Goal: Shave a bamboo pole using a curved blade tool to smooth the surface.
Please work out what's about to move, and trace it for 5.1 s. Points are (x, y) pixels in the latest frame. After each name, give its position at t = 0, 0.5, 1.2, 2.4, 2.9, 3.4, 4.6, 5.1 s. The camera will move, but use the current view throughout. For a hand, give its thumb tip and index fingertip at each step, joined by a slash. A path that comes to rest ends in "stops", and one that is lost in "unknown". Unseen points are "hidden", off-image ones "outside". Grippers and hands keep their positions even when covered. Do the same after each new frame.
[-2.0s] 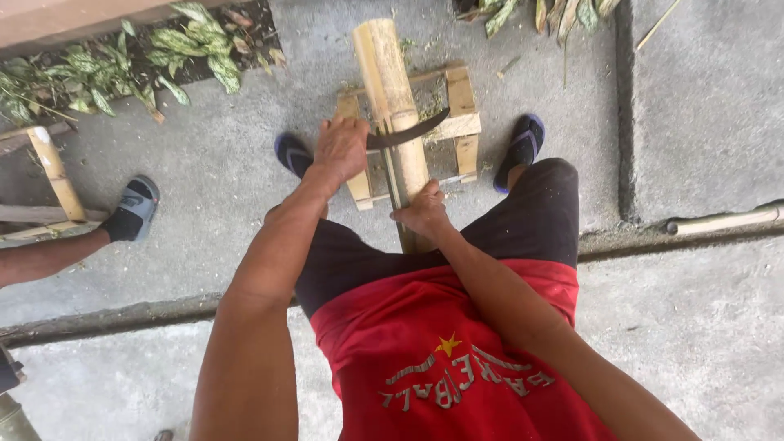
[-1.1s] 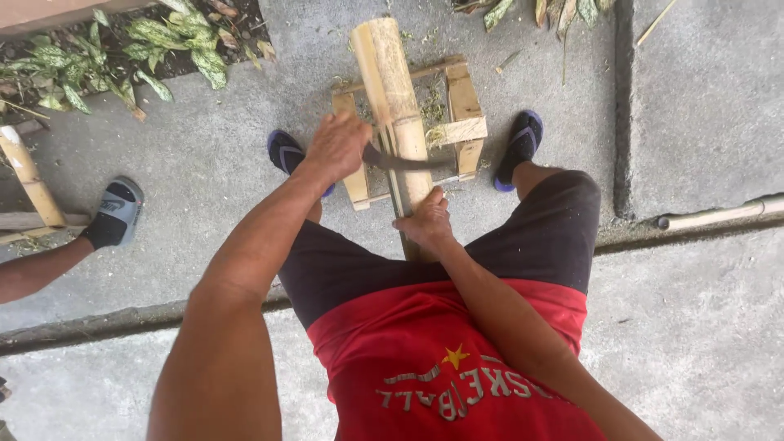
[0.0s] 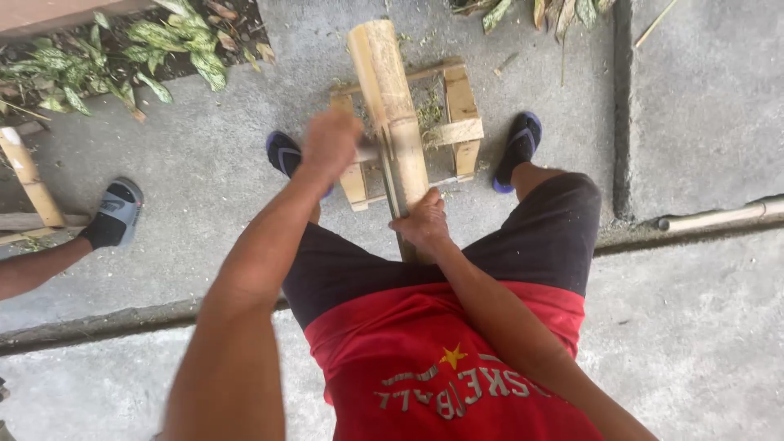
curved dark metal blade: (392, 145) (395, 127) (399, 132) (402, 137) (402, 164) (397, 157) (392, 164) (400, 170)
left hand: (353, 127)/(348, 136) (348, 136)/(352, 131) (354, 129)/(351, 131) (361, 136)/(359, 139) (356, 159)/(357, 159) (354, 157)/(351, 159) (347, 148)/(353, 152) (356, 161)/(358, 161)
right hand: (391, 226)/(437, 188) (391, 224)/(440, 189) (390, 225)/(437, 194) (397, 229)/(435, 195) (394, 225)/(422, 185) (395, 230)/(418, 191) (395, 233)/(424, 195) (397, 233)/(431, 192)

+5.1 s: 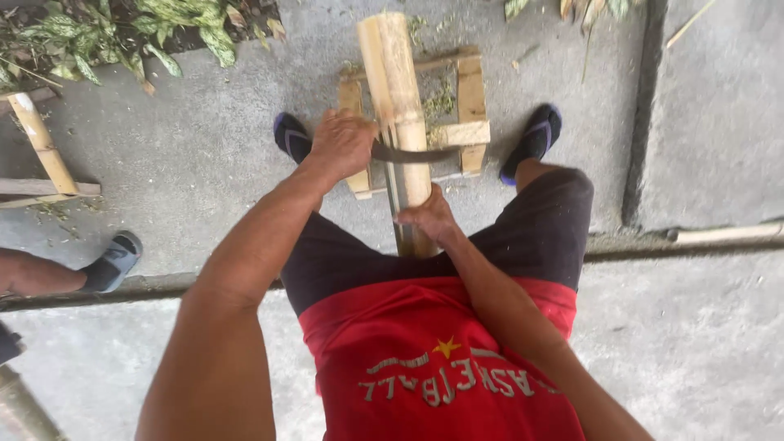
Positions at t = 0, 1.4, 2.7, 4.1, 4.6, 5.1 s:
curved dark metal blade: (407, 157) (381, 95) (373, 196) (318, 136) (314, 130) (324, 134)
thick bamboo pole: (403, 132) (394, 111) (385, 175) (417, 121) (404, 120) (404, 127)
left hand: (362, 143)/(365, 143) (332, 101)/(335, 102) (357, 222)/(359, 228) (321, 180)/(329, 187) (316, 170)/(323, 177) (325, 175)/(328, 182)
right hand: (398, 220)/(436, 181) (382, 205)/(410, 171) (442, 203)/(447, 174) (405, 190)/(450, 151) (395, 187)/(440, 151) (398, 187)/(431, 154)

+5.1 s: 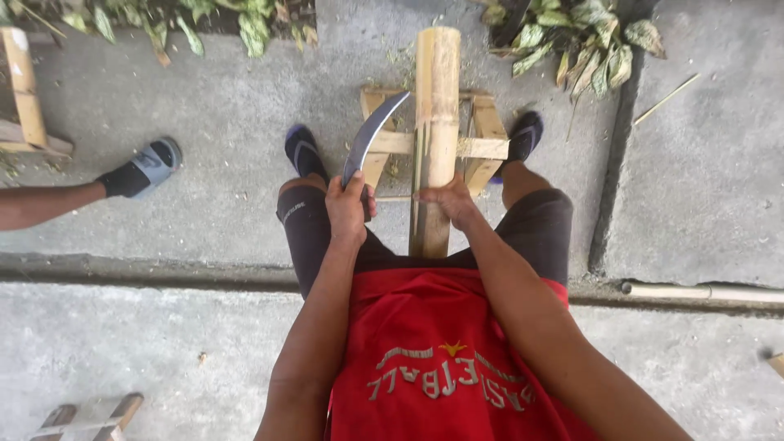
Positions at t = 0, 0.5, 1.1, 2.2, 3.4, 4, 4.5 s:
curved dark metal blade: (365, 136) (379, 104) (417, 32) (404, 44) (403, 101) (404, 65) (407, 109)
thick bamboo pole: (435, 141) (427, 121) stops
left hand: (358, 173)/(359, 181) (361, 139)/(359, 153) (394, 46)/(386, 52) (381, 60)/(373, 68) (384, 115)/(375, 124) (382, 81)/(370, 89) (385, 123)/(371, 132)
right hand: (417, 195)/(443, 174) (429, 155)/(447, 160) (452, 38)/(447, 36) (449, 34)/(447, 35) (447, 95)/(448, 99) (455, 62)/(451, 66) (462, 102)/(458, 113)

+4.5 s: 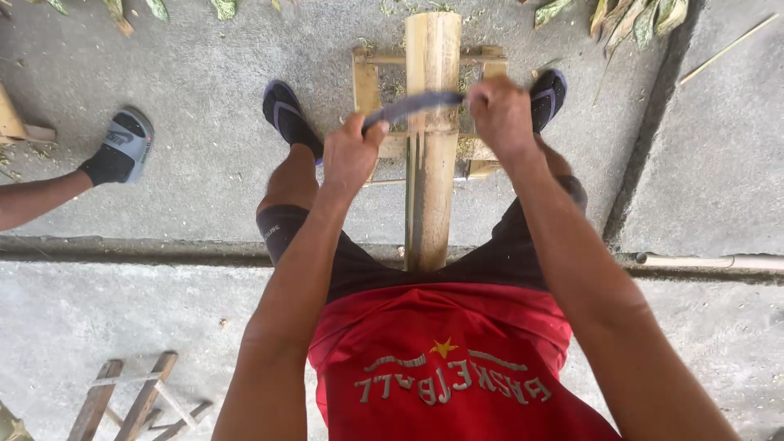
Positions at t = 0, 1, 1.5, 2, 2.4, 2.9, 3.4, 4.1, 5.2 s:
curved dark metal blade: (410, 104) (423, 93) (423, 33) (428, 113) (434, 39) (423, 52) (421, 99) stops
left hand: (383, 126)/(368, 134) (398, 105)/(388, 119) (400, 49)/(391, 66) (405, 116)/(393, 125) (411, 51)/(398, 62) (401, 66)/(393, 81) (400, 113)/(390, 125) (402, 105)/(394, 118) (400, 118)/(389, 122)
right hand: (478, 90)/(473, 103) (462, 87)/(472, 95) (465, 22)/(471, 34) (463, 106)/(470, 100) (471, 42)/(479, 34) (461, 50)/(471, 66) (455, 91)/(465, 101) (459, 87)/(468, 97) (463, 94)/(477, 77)

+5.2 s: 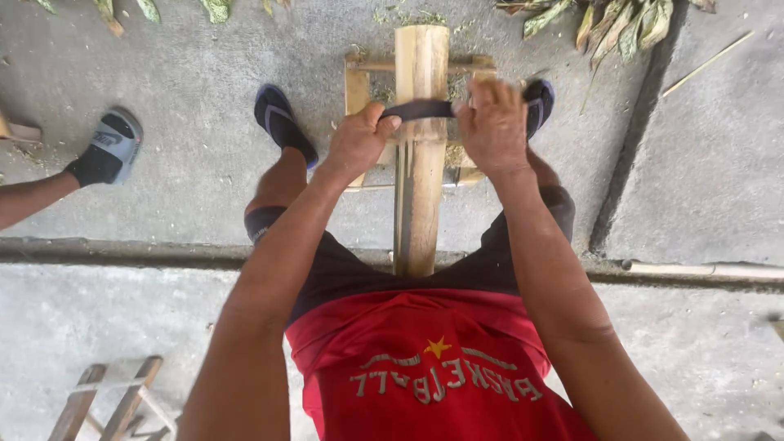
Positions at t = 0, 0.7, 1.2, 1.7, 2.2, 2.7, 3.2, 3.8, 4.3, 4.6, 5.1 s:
curved dark metal blade: (416, 109) (417, 22) (418, 113) (419, 50) (423, 55) (424, 55) (427, 84) (431, 40) (427, 56) (425, 61) (426, 54)
left hand: (395, 126)/(384, 130) (396, 33)/(384, 50) (396, 118)/(387, 130) (399, 62)/(385, 77) (399, 65)/(385, 76) (399, 66)/(383, 74) (401, 98)/(388, 97) (415, 48)/(400, 58) (407, 63)/(393, 75) (404, 66)/(397, 78) (408, 60)/(395, 64)
right hand: (456, 102)/(471, 87) (456, 21)/(468, 17) (453, 113)/(466, 111) (452, 50)/(469, 52) (455, 59)/(464, 57) (460, 58)/(470, 52) (464, 86)/(474, 84) (462, 36)/(477, 32) (452, 52)/(467, 59) (453, 58)/(466, 62) (452, 51)/(465, 51)

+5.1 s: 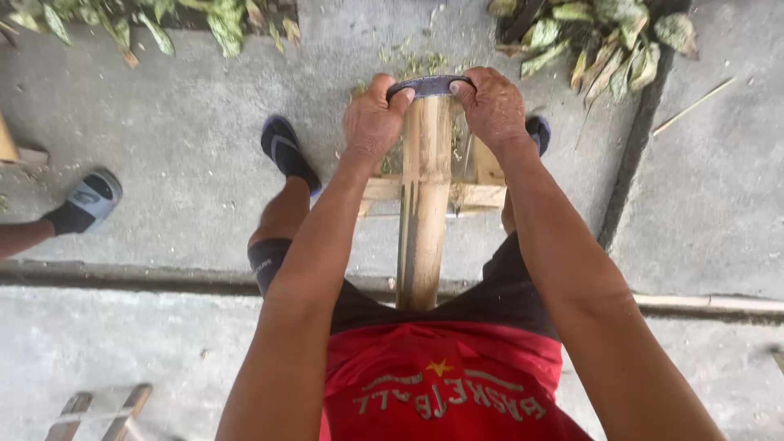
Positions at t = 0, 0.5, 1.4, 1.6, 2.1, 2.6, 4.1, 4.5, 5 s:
curved dark metal blade: (428, 86) (427, 98) (422, 132) (423, 102) (425, 106) (424, 118) (424, 142) (426, 129) (426, 124)
left hand: (410, 91)/(397, 94) (409, 104)/(404, 104) (405, 136)/(397, 145) (403, 107)/(391, 105) (405, 113)/(400, 115) (406, 124)/(399, 130) (402, 148)/(400, 151) (408, 130)/(397, 135) (409, 138)/(401, 147)
right hand: (453, 84)/(464, 84) (453, 96)/(463, 98) (446, 133)/(458, 134) (446, 101)/(458, 98) (452, 105)/(465, 105) (448, 118)/(461, 121) (453, 137)/(465, 152) (450, 127)/(466, 127) (449, 128)/(465, 131)

